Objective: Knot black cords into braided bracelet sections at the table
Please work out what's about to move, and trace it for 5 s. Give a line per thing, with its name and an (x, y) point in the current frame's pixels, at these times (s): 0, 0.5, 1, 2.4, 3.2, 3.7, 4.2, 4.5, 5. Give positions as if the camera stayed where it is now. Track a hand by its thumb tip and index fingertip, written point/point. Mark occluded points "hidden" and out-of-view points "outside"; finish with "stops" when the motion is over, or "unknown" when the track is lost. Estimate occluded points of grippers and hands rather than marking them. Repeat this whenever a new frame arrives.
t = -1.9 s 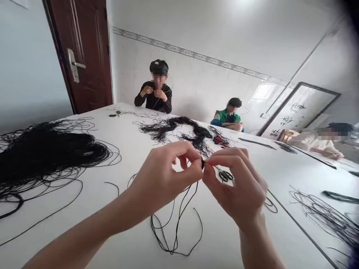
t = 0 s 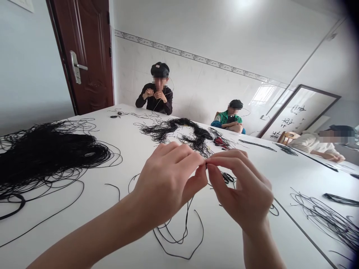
partly braided black bracelet cord: (205, 164) (202, 163) (206, 167) (202, 162) (169, 140) (207, 166) (204, 166) (206, 170) (204, 165)
left hand: (200, 163)/(200, 172) (195, 158)/(195, 168) (199, 160)/(199, 170) (194, 155)/(196, 164) (164, 138)/(164, 144) (196, 159)/(198, 168) (193, 161)/(196, 167) (194, 162)/(200, 171) (195, 159)/(200, 161)

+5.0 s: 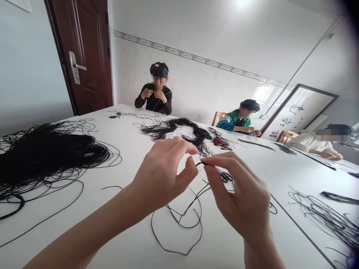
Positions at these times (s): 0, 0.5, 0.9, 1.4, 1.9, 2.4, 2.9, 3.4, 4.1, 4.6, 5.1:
partly braided black bracelet cord: (200, 164) (201, 163) (210, 167) (211, 163) (212, 173) (212, 174) (206, 171) (194, 156) (197, 150) (197, 152) (201, 160)
left hand: (192, 158)/(197, 159) (187, 166)/(187, 175) (194, 157)/(199, 163) (204, 161)/(204, 171) (208, 175)/(205, 185) (209, 173)/(206, 185) (206, 171)/(200, 180) (192, 153)/(187, 164) (193, 146)/(195, 155) (198, 150)/(194, 154) (202, 163)/(201, 166)
right hand: (208, 168)/(203, 166) (216, 162)/(211, 163) (226, 167)/(222, 174) (219, 166)/(207, 164) (215, 169)/(211, 181) (217, 166)/(212, 182) (216, 163)/(211, 176) (207, 167)/(206, 163) (211, 154)/(206, 154) (211, 164)/(203, 166) (212, 160)/(206, 163)

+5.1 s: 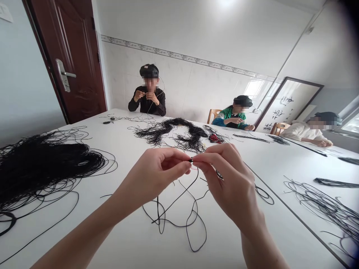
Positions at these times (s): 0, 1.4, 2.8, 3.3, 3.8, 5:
partly braided black bracelet cord: (191, 161) (196, 173) (189, 155) (177, 148) (167, 142) (183, 151)
left hand: (191, 163)/(192, 166) (196, 172)/(191, 181) (191, 153)/(187, 162) (177, 145)/(174, 151) (165, 137)/(164, 144) (183, 148)/(180, 158)
right hand: (201, 160)/(195, 163) (201, 159)/(199, 160) (196, 158)/(193, 156) (243, 149)/(226, 156) unknown

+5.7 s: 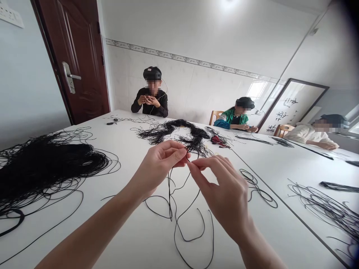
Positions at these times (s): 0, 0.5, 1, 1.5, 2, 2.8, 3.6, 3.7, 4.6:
partly braided black bracelet cord: (187, 153) (190, 152) (195, 165) (198, 172) (188, 152) (190, 153) (196, 159) (196, 159) (200, 163)
left hand: (189, 147)/(187, 152) (188, 150)/(187, 155) (194, 163)/(191, 170) (200, 172)/(194, 180) (192, 148)/(192, 160) (190, 147)/(191, 159) (197, 157)/(199, 160) (197, 158)/(198, 162) (201, 158)/(199, 167)
right hand: (192, 163)/(194, 169) (194, 159)/(196, 157) (203, 154)/(204, 163) (211, 149)/(211, 159) (191, 164)/(196, 168) (193, 164)/(196, 164) (201, 160)/(201, 164) (202, 159)/(202, 164) (213, 151)/(201, 153)

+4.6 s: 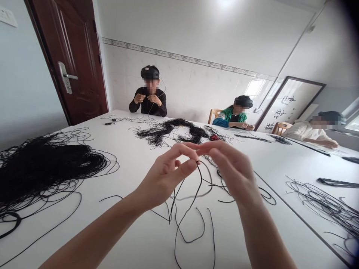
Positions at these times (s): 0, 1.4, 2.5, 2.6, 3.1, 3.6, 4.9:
left hand: (199, 157)/(197, 166) (201, 165)/(198, 174) (194, 164)/(199, 170) (196, 169)/(200, 169) (198, 160)/(197, 169) (197, 159)/(197, 170) (203, 165)/(205, 175)
right hand: (211, 150)/(199, 153) (209, 167)/(211, 164) (208, 156)/(202, 163) (207, 155)/(204, 163) (200, 161)/(199, 162) (191, 167)/(190, 171) (209, 163)/(207, 167)

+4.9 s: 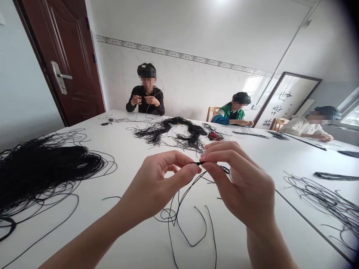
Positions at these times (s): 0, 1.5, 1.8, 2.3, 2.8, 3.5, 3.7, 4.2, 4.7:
partly braided black bracelet cord: (199, 164) (193, 161) (191, 154) (204, 168) (193, 158) (194, 159) (195, 159) (200, 163) (199, 167)
left hand: (199, 163)/(201, 174) (189, 161)/(195, 169) (181, 155)/(186, 159) (197, 174)/(199, 167) (192, 160)/(190, 169) (193, 161)/(195, 174) (193, 161)/(194, 175) (187, 162)/(197, 166) (194, 164)/(196, 176)
right hand: (204, 161)/(203, 165) (188, 174)/(186, 188) (206, 171)/(212, 166) (214, 161)/(211, 166) (199, 169)/(206, 168) (192, 176)/(207, 199) (193, 179)/(207, 201) (207, 169)/(205, 160) (204, 168)/(204, 169)

